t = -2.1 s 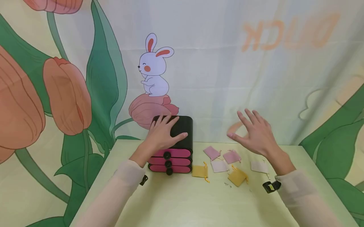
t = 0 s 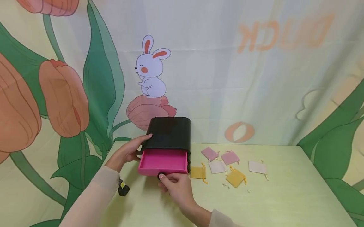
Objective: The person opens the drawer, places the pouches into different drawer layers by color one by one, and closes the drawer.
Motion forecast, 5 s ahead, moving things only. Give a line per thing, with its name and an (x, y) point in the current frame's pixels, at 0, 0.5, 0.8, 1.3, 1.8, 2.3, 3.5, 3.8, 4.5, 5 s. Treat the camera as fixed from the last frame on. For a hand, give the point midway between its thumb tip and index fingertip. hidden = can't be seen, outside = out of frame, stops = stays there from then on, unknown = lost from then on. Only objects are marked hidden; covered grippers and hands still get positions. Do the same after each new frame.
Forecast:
yellow drawstring pouch: (197, 172) (197, 172) (197, 172) (197, 172) (197, 176) (196, 151) (159, 168) stops
yellow drawstring pouch: (235, 178) (235, 178) (235, 178) (235, 178) (235, 178) (235, 178) (235, 178) (235, 178) (234, 178) (221, 165)
right hand: (161, 172) (161, 183) (179, 186) (201, 170) (204, 170) (202, 145) (165, 155) (189, 151) (234, 169) (223, 155)

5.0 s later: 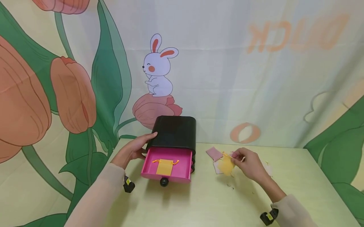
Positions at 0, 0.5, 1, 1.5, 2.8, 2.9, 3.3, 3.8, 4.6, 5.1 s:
pink drawer with black knob: hidden hidden hidden hidden (166, 161) (169, 161) (170, 163) (169, 178) stops
yellow drawstring pouch: (226, 165) (184, 159) (180, 168) (180, 168) hidden hidden hidden hidden hidden hidden
right hand: (228, 156) (190, 150) (181, 158) (164, 189) (169, 161) (170, 165) (169, 165) (166, 183) (205, 182) (226, 165)

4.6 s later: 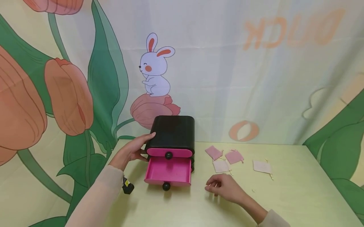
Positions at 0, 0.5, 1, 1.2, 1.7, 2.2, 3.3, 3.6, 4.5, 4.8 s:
pale pinkish-white drawstring pouch: (221, 166) (221, 166) (212, 162) (199, 159) (168, 169) stops
pale pinkish-white drawstring pouch: (262, 166) (262, 166) (262, 166) (262, 166) (262, 166) (262, 166) (261, 169) (240, 162) (179, 173) (179, 170)
right hand: (204, 181) (225, 164) (218, 155) (207, 152) (174, 160) (177, 162) (263, 165) (244, 155) (178, 164) (169, 185)

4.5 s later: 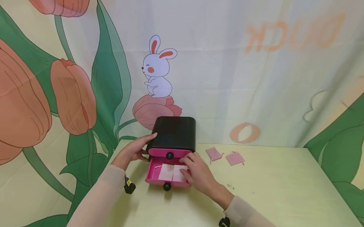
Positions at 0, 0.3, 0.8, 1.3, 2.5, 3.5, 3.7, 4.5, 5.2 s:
pink drawer with black knob: (168, 182) (168, 182) (168, 177) (171, 166) (171, 162) (171, 162) (170, 165) (172, 162) (172, 162)
pink drawer with black knob: hidden hidden hidden hidden (165, 169) (165, 169) (165, 169) (171, 169) (171, 177)
right hand: (179, 164) (170, 185) (168, 181) (170, 169) (170, 165) (168, 163) (168, 166) (171, 169) (171, 179)

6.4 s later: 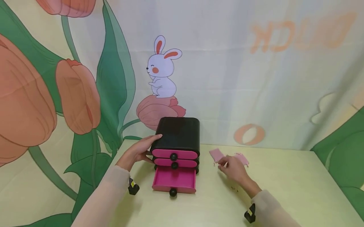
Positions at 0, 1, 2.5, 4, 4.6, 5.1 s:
pink drawstring pouch: (217, 155) (212, 163) (171, 179) stops
pink drawstring pouch: (242, 159) (242, 159) (242, 159) (222, 166) (189, 177) (184, 181)
right hand: (215, 162) (213, 160) (186, 167) (226, 160) (195, 169) (188, 172)

